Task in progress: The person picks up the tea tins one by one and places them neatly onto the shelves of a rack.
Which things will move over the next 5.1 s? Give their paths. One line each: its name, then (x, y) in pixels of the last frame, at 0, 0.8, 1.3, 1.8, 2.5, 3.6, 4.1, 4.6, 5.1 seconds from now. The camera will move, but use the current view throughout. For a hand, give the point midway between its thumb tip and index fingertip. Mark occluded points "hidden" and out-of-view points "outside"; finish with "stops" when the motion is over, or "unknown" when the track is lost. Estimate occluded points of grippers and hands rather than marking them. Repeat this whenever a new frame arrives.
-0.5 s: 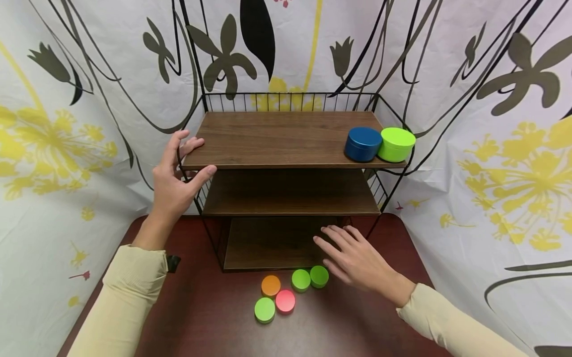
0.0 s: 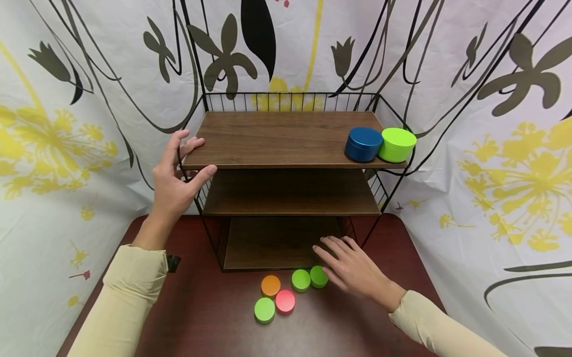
right hand: (323, 258) (320, 277) (318, 280) (319, 281) (320, 280) (319, 277) (321, 277) stops

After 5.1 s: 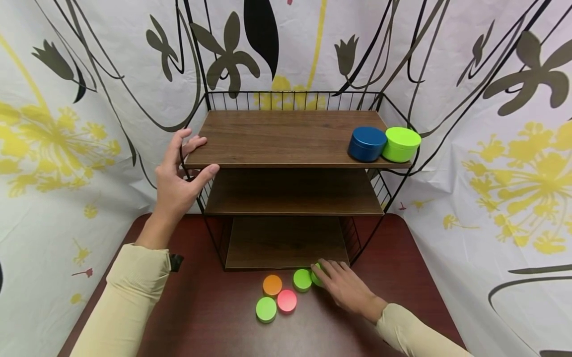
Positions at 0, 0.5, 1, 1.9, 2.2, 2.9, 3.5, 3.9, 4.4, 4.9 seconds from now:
lime green round tea tin: (318, 275) (316, 272) (315, 268) (316, 263) (316, 260) (319, 249) (323, 238) (324, 226) (319, 209) (326, 177)
right hand: (325, 274) (319, 272) (316, 269) (317, 263) (317, 262) (319, 252) (324, 242) (323, 230) (318, 212) (325, 177)

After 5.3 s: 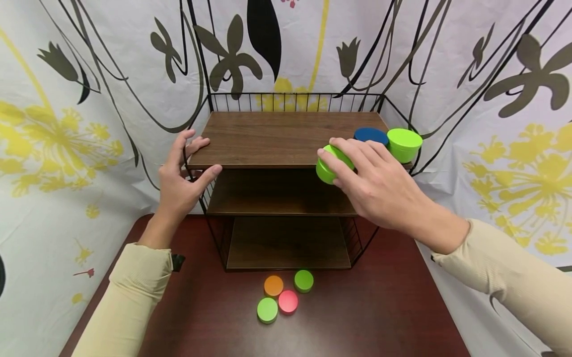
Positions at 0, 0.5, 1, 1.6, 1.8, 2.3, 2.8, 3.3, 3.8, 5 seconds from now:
lime green round tea tin: (333, 164) (335, 151) (335, 146) stops
right hand: (331, 164) (334, 150) (334, 145) (332, 142) (332, 141) (332, 142) (329, 150) (327, 179) (323, 204) (310, 255)

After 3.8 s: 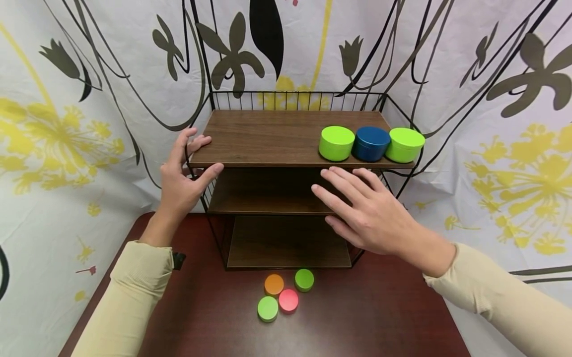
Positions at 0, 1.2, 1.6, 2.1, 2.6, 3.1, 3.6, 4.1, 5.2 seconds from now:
right hand: (325, 202) (311, 254) (310, 260) (310, 271) (307, 275) (307, 281) stops

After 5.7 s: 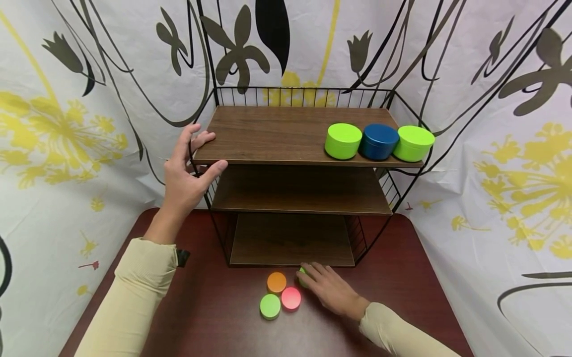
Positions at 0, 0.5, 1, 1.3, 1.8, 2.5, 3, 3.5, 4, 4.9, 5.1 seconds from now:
lime green round tea tin: (305, 277) (304, 275) (303, 271) (305, 264) (307, 256) (306, 239) (306, 220) (309, 196) (307, 171) (311, 142) (311, 139)
right hand: (311, 281) (310, 279) (310, 277) (316, 270) (318, 263) (310, 245) (307, 227) (312, 202) (308, 176) (309, 146) (309, 142)

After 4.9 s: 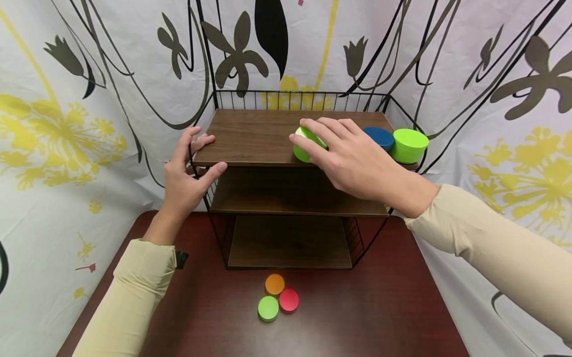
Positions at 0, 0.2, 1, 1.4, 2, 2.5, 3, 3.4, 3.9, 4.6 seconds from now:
right hand: (307, 148) (307, 144) (305, 143) (305, 143) (299, 175) (293, 212) (292, 241) (289, 254) (294, 273) (296, 291)

